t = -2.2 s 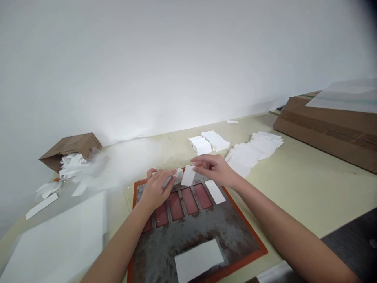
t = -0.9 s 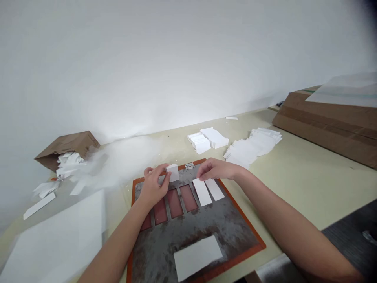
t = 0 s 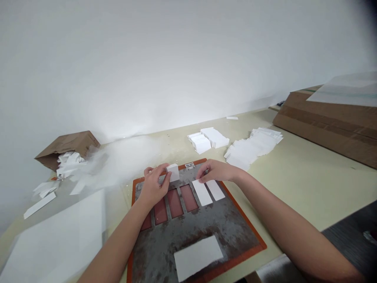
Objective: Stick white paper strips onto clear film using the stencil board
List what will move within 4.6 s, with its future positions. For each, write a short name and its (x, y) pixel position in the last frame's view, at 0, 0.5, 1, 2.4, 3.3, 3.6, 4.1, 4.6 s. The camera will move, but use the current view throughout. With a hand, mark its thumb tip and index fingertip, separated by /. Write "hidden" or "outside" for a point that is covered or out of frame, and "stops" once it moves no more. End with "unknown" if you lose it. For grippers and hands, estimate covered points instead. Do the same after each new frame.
right hand: (199, 183)/(198, 183) (200, 185)/(199, 182) (189, 175)/(178, 166) (187, 184)/(188, 186) stops

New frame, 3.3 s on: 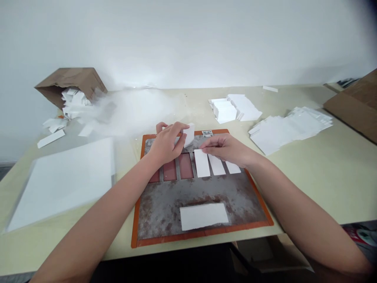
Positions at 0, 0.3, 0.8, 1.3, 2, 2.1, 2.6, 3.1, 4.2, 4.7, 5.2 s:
left hand: (182, 135)/(187, 130) (182, 135)/(187, 130) (182, 135)/(187, 130) (182, 135)/(187, 130) (182, 135)/(187, 130) (182, 135)/(187, 130) (184, 137)/(190, 132) (187, 137)/(189, 131) (175, 130)/(178, 125) stops
right hand: (200, 150)/(201, 153) (201, 150)/(201, 152) (201, 150)/(201, 153) (201, 150)/(200, 153) (200, 152)/(198, 153) (200, 153)/(198, 152) (205, 143)/(198, 128) (206, 142)/(199, 136) (187, 152)/(187, 154) stops

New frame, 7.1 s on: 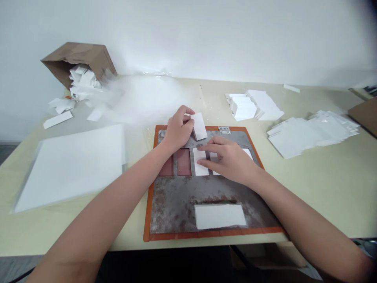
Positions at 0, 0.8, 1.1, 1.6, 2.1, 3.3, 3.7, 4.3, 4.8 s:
small stack of white paper strips: (199, 127) (199, 126) (197, 122) (175, 134) (171, 135) (169, 129) stops
left hand: (190, 122)/(193, 118) (189, 122)/(193, 117) (187, 117)/(193, 111) (168, 131)/(175, 125) (170, 137)/(173, 126) (160, 128)/(164, 120) (161, 129)/(165, 122) stops
right hand: (200, 160)/(198, 151) (201, 161)/(199, 153) (210, 149)/(208, 141) (189, 131)/(182, 120) (186, 137)/(178, 125) (190, 142)/(189, 143) (188, 147)/(186, 148) stops

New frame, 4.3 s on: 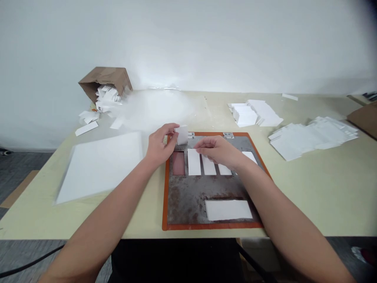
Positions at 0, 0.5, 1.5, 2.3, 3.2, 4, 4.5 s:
right hand: (197, 151)/(196, 152) (197, 151)/(195, 152) (194, 157)/(192, 155) (198, 141)/(194, 138) (183, 151)/(185, 151) stops

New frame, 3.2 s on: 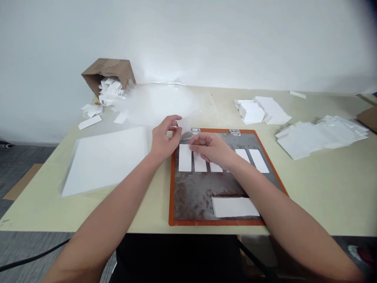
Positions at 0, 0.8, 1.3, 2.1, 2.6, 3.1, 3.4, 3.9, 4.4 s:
small stack of white paper strips: (184, 126) (184, 125) (184, 126) (184, 125) (191, 133) (199, 134) (261, 123) hidden hidden
left hand: (178, 129)/(181, 120) (178, 130)/(180, 120) (178, 130)/(180, 120) (178, 129)/(180, 119) (186, 132)/(185, 122) (188, 133)/(187, 123) (181, 132)/(181, 121) (185, 153)/(185, 123) (185, 156)/(186, 125)
right hand: (189, 147)/(191, 147) (189, 148)/(191, 148) (189, 148)/(191, 147) (192, 146)/(192, 145) (200, 136)/(200, 137) (204, 135)/(206, 139) (255, 112)/(255, 115) (239, 116)/(253, 109) (240, 116)/(250, 110)

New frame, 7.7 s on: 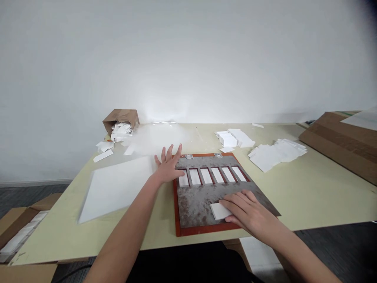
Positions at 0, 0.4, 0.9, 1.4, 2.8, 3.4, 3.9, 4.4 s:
hinged metal stencil plate: (216, 189) (211, 172) (212, 127) (203, 133) stops
left hand: (184, 174)/(181, 146) (179, 155)/(183, 151) (175, 149)/(171, 143) (178, 159)/(175, 147) (171, 163)/(180, 160) (171, 171)/(182, 168) (188, 208)/(189, 162) (183, 177)/(178, 153)
right hand: (227, 214)/(220, 204) (235, 177)/(224, 176) (210, 101)/(217, 107) (193, 106)/(202, 115) (186, 182)/(185, 171) (185, 188)/(183, 176) (189, 177)/(186, 181) (186, 191)/(185, 181)

